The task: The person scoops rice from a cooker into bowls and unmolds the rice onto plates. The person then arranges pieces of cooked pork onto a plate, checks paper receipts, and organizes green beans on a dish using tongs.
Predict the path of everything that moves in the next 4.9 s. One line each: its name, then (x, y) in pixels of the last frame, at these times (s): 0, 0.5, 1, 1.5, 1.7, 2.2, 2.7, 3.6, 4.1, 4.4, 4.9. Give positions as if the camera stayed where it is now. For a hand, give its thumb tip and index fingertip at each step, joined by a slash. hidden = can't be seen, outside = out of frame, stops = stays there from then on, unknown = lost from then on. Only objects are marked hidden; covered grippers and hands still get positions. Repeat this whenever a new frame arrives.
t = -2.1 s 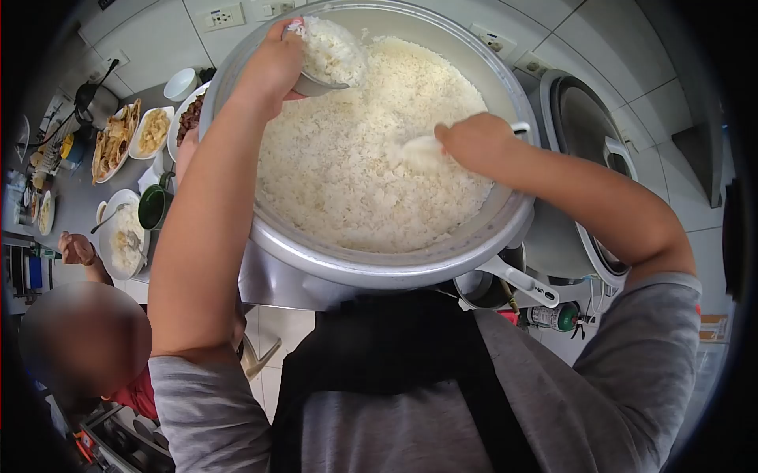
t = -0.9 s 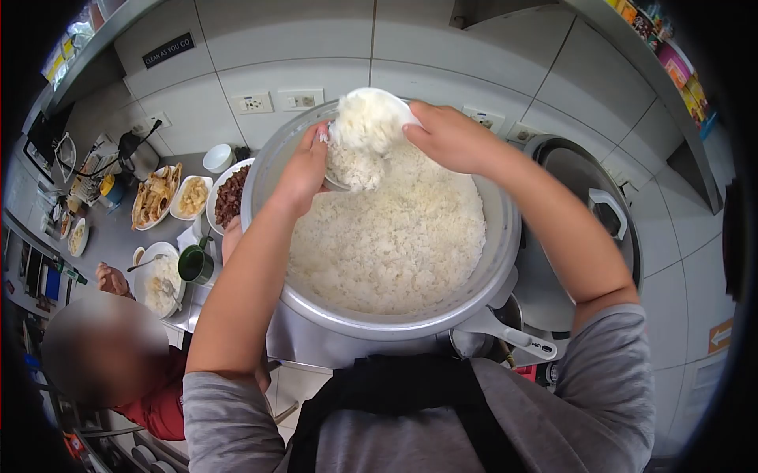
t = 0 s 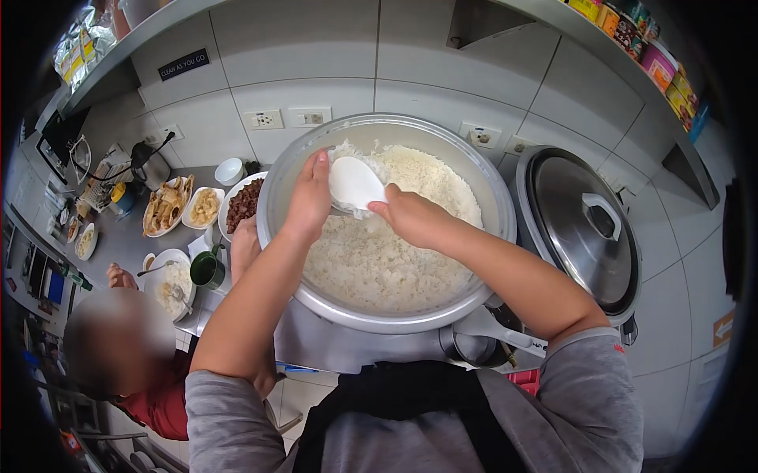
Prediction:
white plastic rice paddle: (361, 187) (397, 179) (370, 169) (366, 161) (405, 177) (379, 139) (363, 170) (366, 179) (372, 136) (349, 160) (469, 187)
small metal rice mold bowl: (349, 189) (367, 192) (355, 176) (346, 163) (352, 164) (346, 155) (349, 164) (352, 170) (352, 160) (344, 159) (316, 344)
left hand: (322, 157)/(328, 154) (355, 160)/(358, 151) (334, 147)/(338, 137) (315, 142)/(323, 134) (323, 148)/(329, 137) (315, 140)/(326, 129) (334, 149)/(330, 130) (326, 143)/(337, 132) (318, 139)/(333, 134) (312, 138)/(319, 127) (259, 326)/(297, 298)
right hand: (372, 204)/(393, 205) (400, 174)/(404, 205) (377, 183)/(403, 211) (373, 175)/(396, 181) (407, 163)/(393, 201) (374, 157)/(384, 189) (368, 155)/(386, 199) (367, 190)/(397, 190) (378, 155)/(398, 181) (355, 176)/(377, 212) (485, 216)/(498, 202)

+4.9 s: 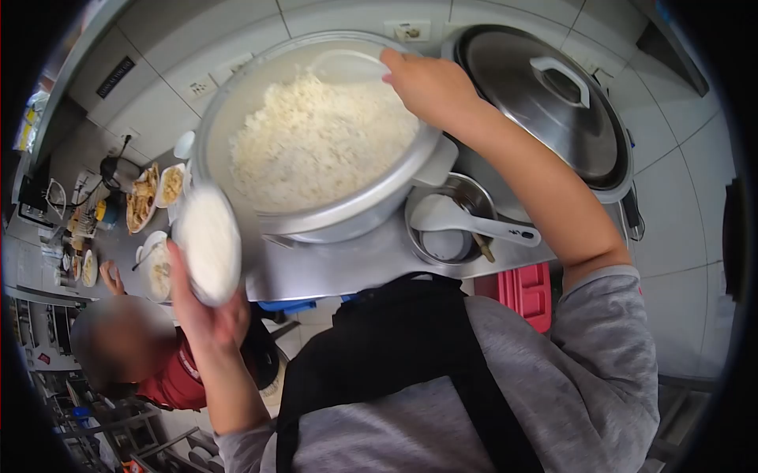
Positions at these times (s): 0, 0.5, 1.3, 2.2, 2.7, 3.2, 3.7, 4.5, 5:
white plastic rice paddle: (360, 67) (504, 228) (523, 213) (322, 59) (330, 82) (351, 127) (355, 159) (285, 40) (328, 148)
small metal rice mold bowl: (211, 246) (345, 266) stops
left hand: (169, 243)/(204, 214) (335, 264)/(312, 253) (454, 217)/(457, 208) (462, 191)/(462, 193) (454, 185)/(463, 187) (449, 191)/(461, 189) (453, 192)/(460, 188) (217, 95)/(246, 91) (206, 94)/(219, 93)
right hand: (385, 89)/(402, 74) (522, 253)/(527, 219) (539, 237)/(543, 206) (333, 48)/(336, 47) (346, 74)/(351, 74) (364, 122)/(371, 114) (371, 162)/(379, 152) (310, 43)/(316, 41) (342, 149)/(346, 146)

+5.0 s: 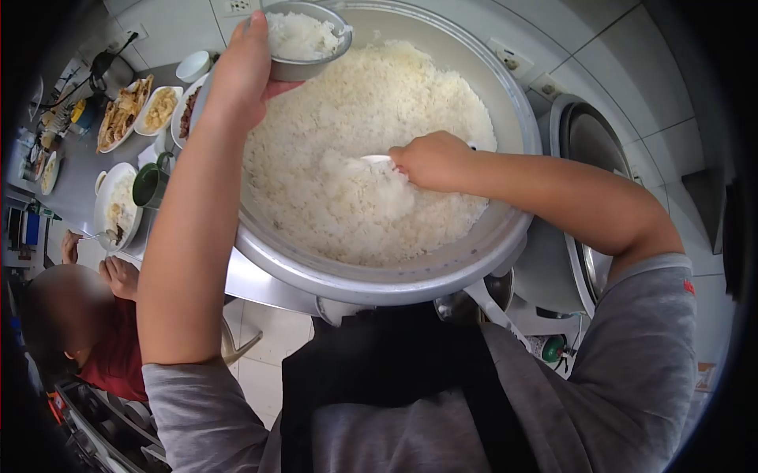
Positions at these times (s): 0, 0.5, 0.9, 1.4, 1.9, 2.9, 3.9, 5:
white plastic rice paddle: (384, 160) (408, 215) (416, 24) (392, 26) (368, 183) (372, 80) (433, 171) (382, 74)
small metal rice mold bowl: (301, 41) (341, 71) (343, 73) (320, 55) (315, 49) (337, 90) (372, 62) (363, 74)
left hand: (261, 15)/(276, 23) (318, 25)/(322, 35) (313, 24)/(323, 37) (283, 19)/(295, 30) (287, 16)/(288, 16) (303, 47)/(329, 65) (336, 15)/(350, 26) (328, 23)/(347, 28)
right hand: (402, 171)/(404, 167) (431, 225)/(433, 218) (452, 49)/(447, 54) (418, 52)/(418, 48) (373, 192)/(385, 182) (419, 98)/(410, 95) (451, 179)/(460, 177) (414, 83)/(434, 100)

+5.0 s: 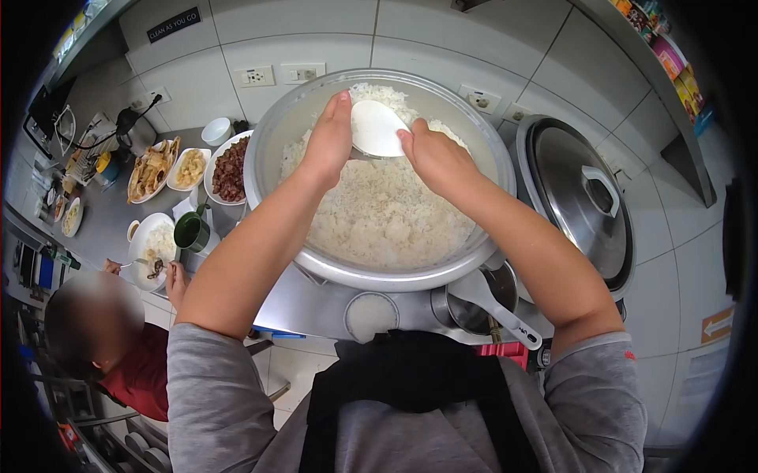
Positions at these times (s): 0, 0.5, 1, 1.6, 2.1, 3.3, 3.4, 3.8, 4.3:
white plastic rice paddle: (381, 131) (409, 82) (379, 112) (371, 111) (368, 116) (363, 147) (367, 139) (365, 129) (358, 126)
small metal rice mold bowl: (368, 132) (379, 134) (369, 122) (365, 128) (355, 119) (347, 111) (341, 110) (355, 130) (351, 134)
left hand: (341, 98)/(352, 99) (347, 98)/(362, 98) (336, 90)/(347, 84) (341, 93)/(347, 88) (316, 89)/(338, 89) (339, 106)/(319, 78) (324, 102)/(306, 80) (316, 106)/(330, 97) (314, 107)/(331, 101)
right hand: (403, 134)/(420, 145) (433, 85)/(443, 112) (405, 108)/(419, 128) (386, 115)/(402, 140) (401, 123)/(414, 133) (370, 143)/(368, 166) (378, 134)/(374, 163) (381, 126)/(402, 139) (379, 119)/(391, 142)

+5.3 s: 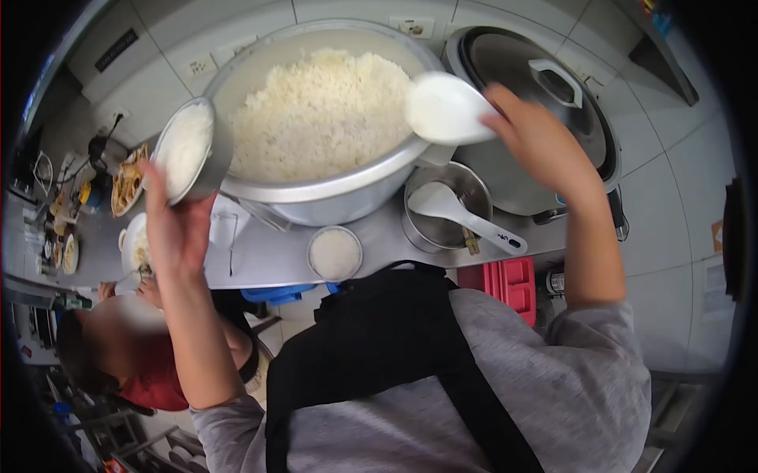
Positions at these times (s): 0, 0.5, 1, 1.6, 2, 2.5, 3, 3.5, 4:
small metal rice mold bowl: (334, 253) (334, 257) (327, 230) (341, 312) (288, 403) (203, 470) (191, 445) outside outside
small metal rice mold bowl: (192, 150) (255, 391) outside outside outside outside outside stops
left hand: (143, 163)/(178, 141) (234, 445)/(241, 389) outside outside outside outside outside outside outside
right hand: (486, 120)/(494, 114) (399, 274)/(379, 266) (369, 257)/(298, 257) (363, 352)/(308, 330) (302, 437)/(262, 415) outside (198, 467)/(173, 448) outside outside

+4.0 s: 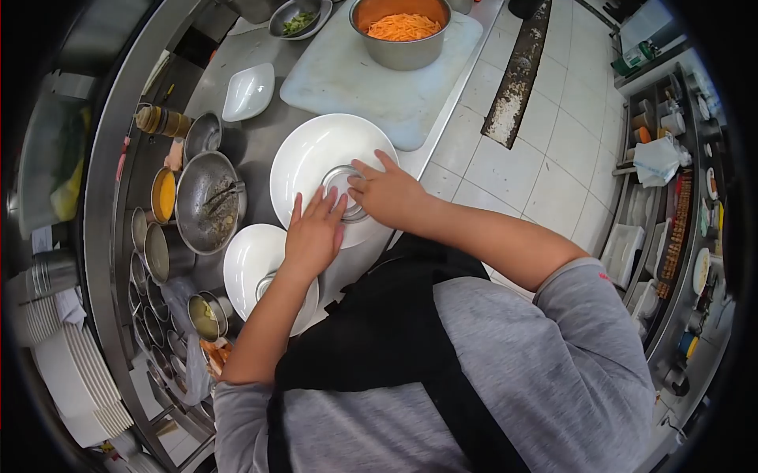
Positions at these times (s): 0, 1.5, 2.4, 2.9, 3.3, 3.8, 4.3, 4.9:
small metal rice mold bowl: (346, 193) (348, 189) (348, 189) (348, 189) (348, 189) (348, 189) (348, 189) (332, 176)
small metal rice mold bowl: (271, 290) (276, 292) (277, 287) (266, 282) (329, 294) (348, 299) (377, 284) (431, 220)
left hand: (341, 232)/(343, 197) (268, 312)/(274, 303) (267, 310)/(265, 302) (261, 308)/(259, 299) (260, 278)/(257, 273) (247, 294)/(244, 288) (335, 288)/(339, 277) (334, 185)/(320, 191)
right hand: (367, 206)/(351, 192) (288, 307)/(288, 300) (274, 297)/(275, 284) (279, 294)/(275, 288) (337, 329)/(348, 296) (364, 294)/(363, 293) (406, 278)/(386, 282) (462, 216)/(443, 223)

